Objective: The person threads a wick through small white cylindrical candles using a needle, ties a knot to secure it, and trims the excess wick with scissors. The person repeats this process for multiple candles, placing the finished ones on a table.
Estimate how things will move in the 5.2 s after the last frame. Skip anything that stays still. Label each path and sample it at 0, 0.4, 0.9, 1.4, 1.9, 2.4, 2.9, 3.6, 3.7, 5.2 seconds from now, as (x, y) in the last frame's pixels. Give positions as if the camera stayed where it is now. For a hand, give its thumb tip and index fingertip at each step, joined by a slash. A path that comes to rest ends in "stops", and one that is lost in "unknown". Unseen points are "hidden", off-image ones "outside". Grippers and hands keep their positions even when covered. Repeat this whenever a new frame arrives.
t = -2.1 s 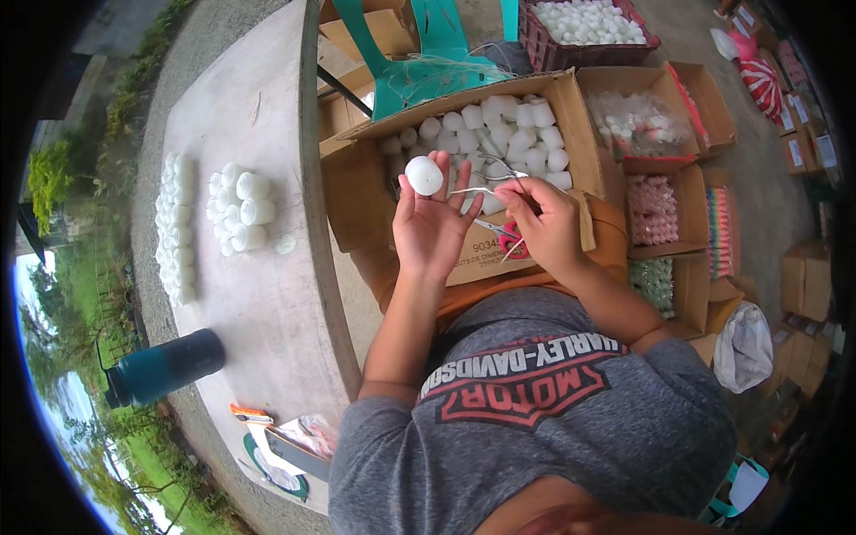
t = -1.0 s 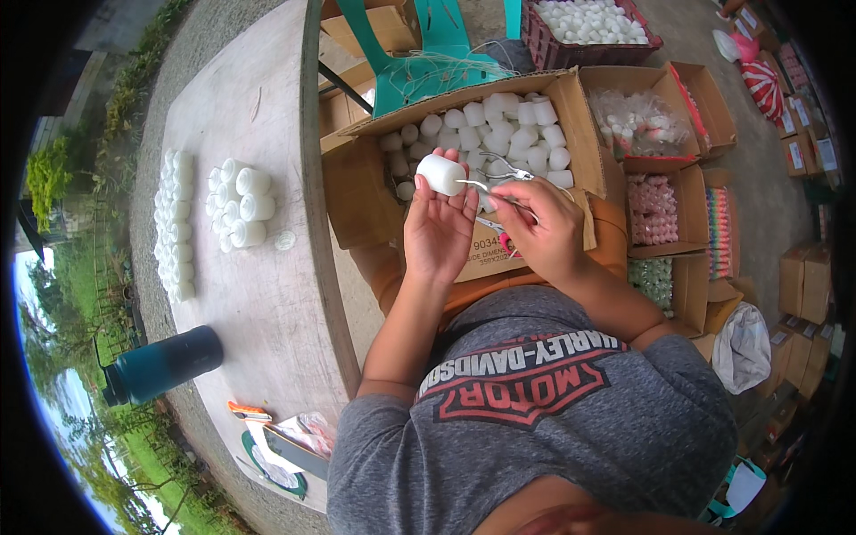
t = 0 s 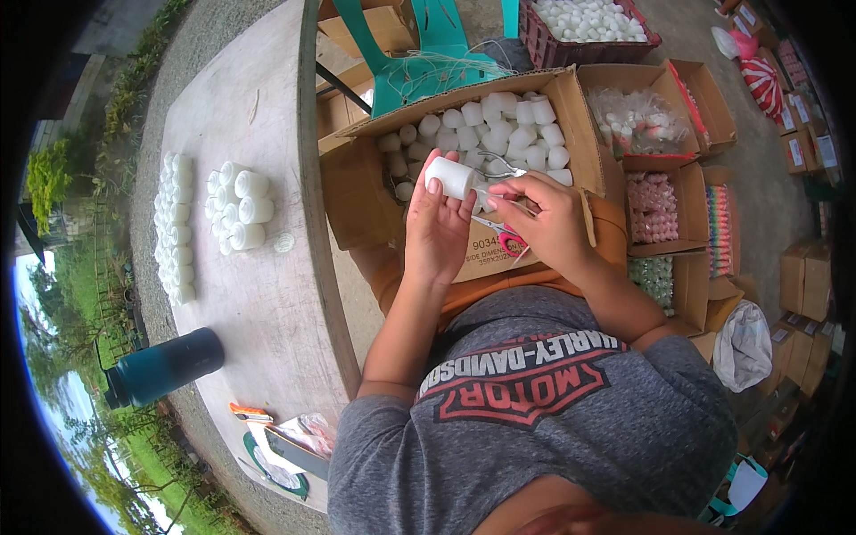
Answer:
white cylindrical candle: (449, 178) (465, 182) (458, 181) (461, 182) (466, 186) (471, 193) (483, 207) (466, 194) stops
long dark metal needle: (508, 199) (490, 175) (525, 184) (523, 184) (510, 200) (517, 184) (523, 205) (526, 212) (531, 212) (515, 200)
white wick string: (487, 195) (497, 199) (493, 192) (495, 191) (516, 253) hidden hidden (505, 205) (501, 204) (569, 215)
left hand: (432, 182)/(437, 154) (457, 188)/(453, 156) (445, 185)/(448, 157) (444, 185)/(453, 158) (464, 194)/(454, 160) (489, 210)/(455, 165) (507, 226)/(470, 176) (469, 200)/(459, 170) (464, 197)/(459, 170) (446, 193)/(458, 168)

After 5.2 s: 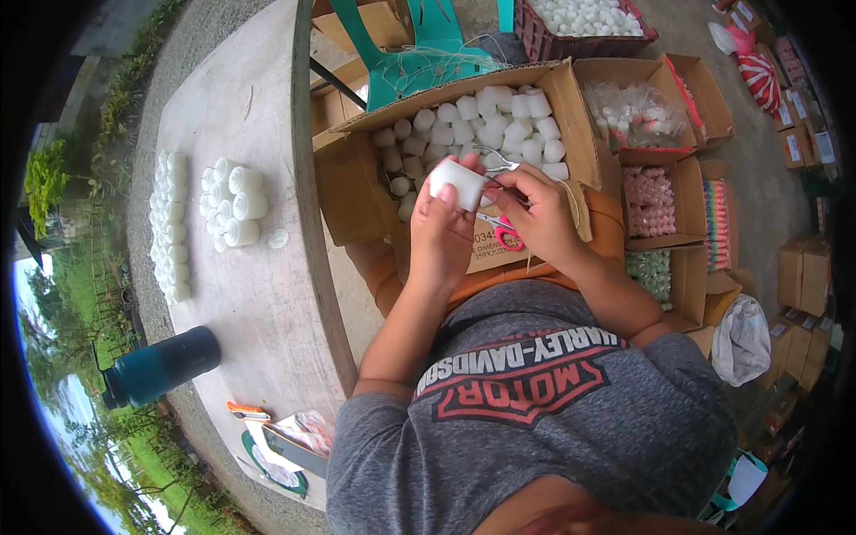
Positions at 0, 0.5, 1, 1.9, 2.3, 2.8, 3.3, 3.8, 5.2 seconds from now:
white cylindrical candle: (456, 185) (409, 177) (411, 181) (444, 234) (482, 246) (454, 237) (472, 249) (463, 266) (355, 190)
long dark metal needle: (511, 193) (460, 205) (457, 210) (469, 231) (475, 240) (447, 231) (460, 243) hidden (515, 166)
left hand: (441, 186)/(453, 160) (388, 174)/(418, 161) (389, 179)/(413, 159) (467, 236)/(441, 195) (517, 257)/(485, 213) (491, 230)/(449, 200) (501, 249)/(465, 212) (503, 269)/(469, 226) (328, 181)/(359, 162)
right hand: (498, 193)/(494, 181) (483, 224)/(482, 211) (483, 233)/(478, 228) (488, 252)/(484, 252) (497, 257)/(483, 246) (488, 250)/(485, 265) (492, 257)/(493, 268) (494, 265)/(494, 266) (533, 180)/(534, 173)

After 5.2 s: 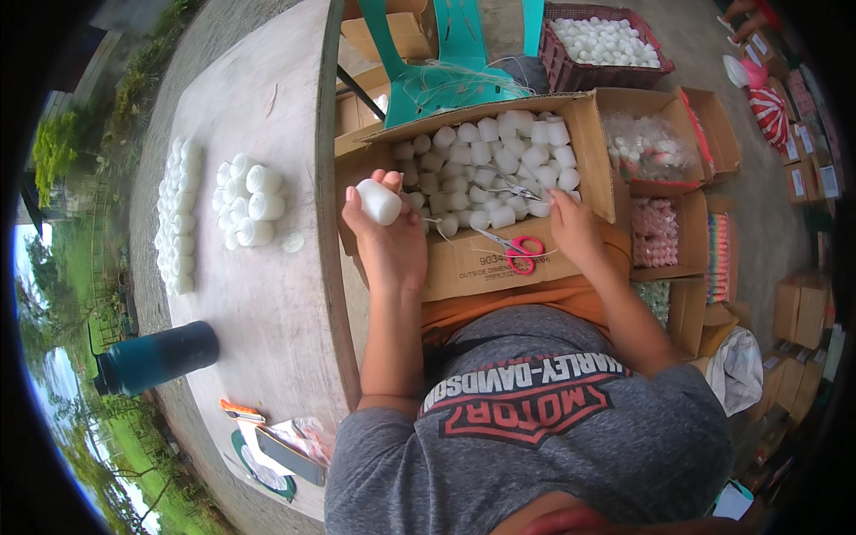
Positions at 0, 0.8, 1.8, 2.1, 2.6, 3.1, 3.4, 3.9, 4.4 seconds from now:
white cylindrical candle: (379, 202) (424, 198) (433, 203) (437, 206) (443, 207) (448, 207) (452, 209) (469, 215) (473, 216)
long dark metal needle: (532, 191) (557, 180) stops
white wick string: (546, 254) (470, 220) (471, 228) (475, 226) (479, 222) (473, 231) (482, 224) (507, 233) (511, 232)
left hand: (352, 189)/(385, 174) (399, 186)/(435, 178) (403, 188)/(440, 180) (406, 190)/(443, 182) (409, 193)/(450, 185) (418, 192)/(455, 184) (430, 196)/(453, 182) (470, 210)/(464, 183) (484, 213)/(466, 186)
right hand: (547, 206)/(549, 199) (486, 230)/(492, 223) (487, 236)/(496, 234) (491, 228)/(500, 225) (492, 230)/(497, 220) (483, 239)/(487, 230) (486, 229)/(491, 218) (494, 230)/(499, 218) (498, 232)/(502, 218)

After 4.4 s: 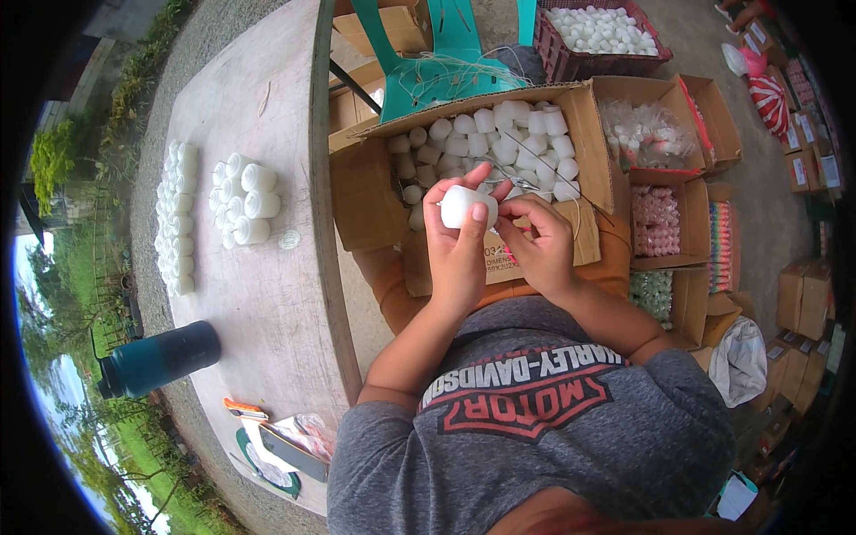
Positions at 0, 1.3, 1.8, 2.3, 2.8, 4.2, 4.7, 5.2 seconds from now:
white wick string: (508, 223) (640, 203) (474, 186) (469, 158) (460, 153) (485, 182) (484, 197) (480, 185)
left hand: (478, 205)/(460, 178) (456, 183)/(453, 177) (469, 191)/(469, 193) (453, 180)/(455, 183) (450, 174)/(452, 176) (471, 187)/(480, 186) (469, 193)/(473, 195) (464, 189)/(475, 191)

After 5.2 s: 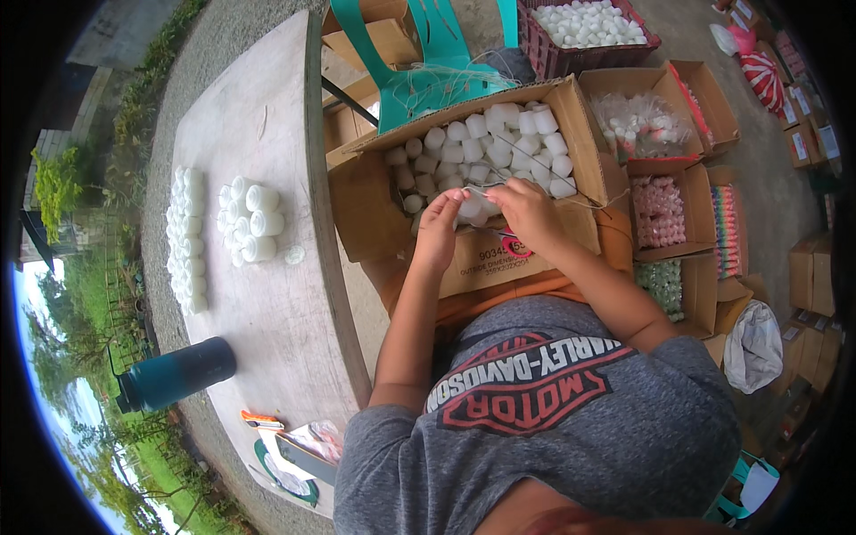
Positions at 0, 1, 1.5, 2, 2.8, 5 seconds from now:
white wick string: (475, 190) (484, 198) (487, 200) (481, 198) (483, 196) (620, 180)
left hand: (460, 195)/(470, 197) (482, 210)/(483, 208) (483, 209)/(480, 202) (480, 202)/(488, 200) (482, 207)/(479, 199) (484, 206)/(480, 204)
right hand: (494, 209)/(490, 199) (493, 211)/(493, 202) (494, 207)/(499, 203) (493, 202)/(491, 195) (488, 200)/(489, 198) (788, 207)/(775, 150)

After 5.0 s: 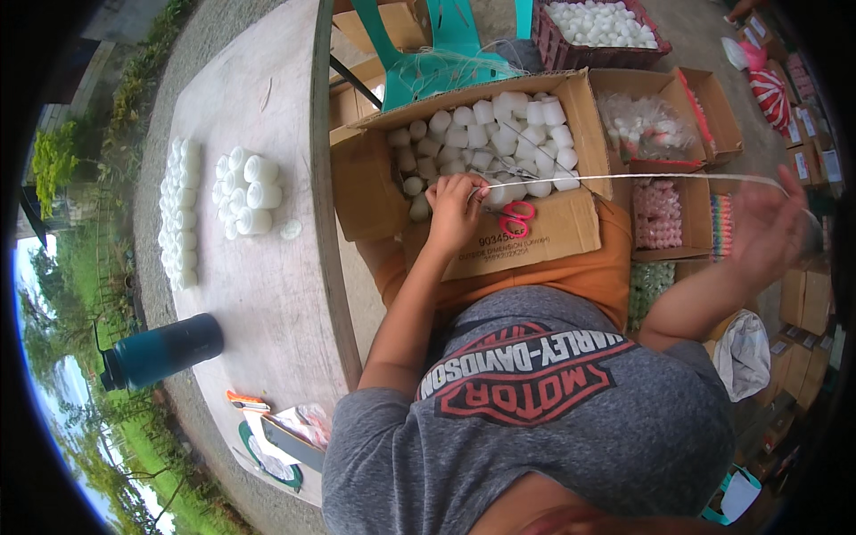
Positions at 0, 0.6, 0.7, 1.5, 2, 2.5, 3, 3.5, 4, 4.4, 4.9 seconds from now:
white wick string: (629, 175) (668, 210) (668, 219) (488, 186) (493, 184) (494, 187) (502, 191) (499, 181) (502, 182) (558, 277) (517, 192)
left hand: (486, 192)/(483, 190) (472, 197)/(454, 184) (458, 204)/(436, 195) (440, 173)/(471, 159) (450, 179)/(469, 164) (463, 189)/(449, 156) (472, 191)/(462, 155) (465, 188)/(456, 155) (469, 191)/(459, 161) (480, 197)/(463, 160) (470, 190)/(459, 165)
right hand: (791, 217)/(782, 162) (832, 268)/(825, 285) (832, 260)/(826, 269) (495, 198)/(504, 190) (503, 196)/(509, 187) (504, 193)/(507, 181) (509, 191)/(510, 178) (514, 188)/(529, 165) (511, 192)/(518, 174) (514, 192)/(513, 179) (509, 198)/(515, 182)

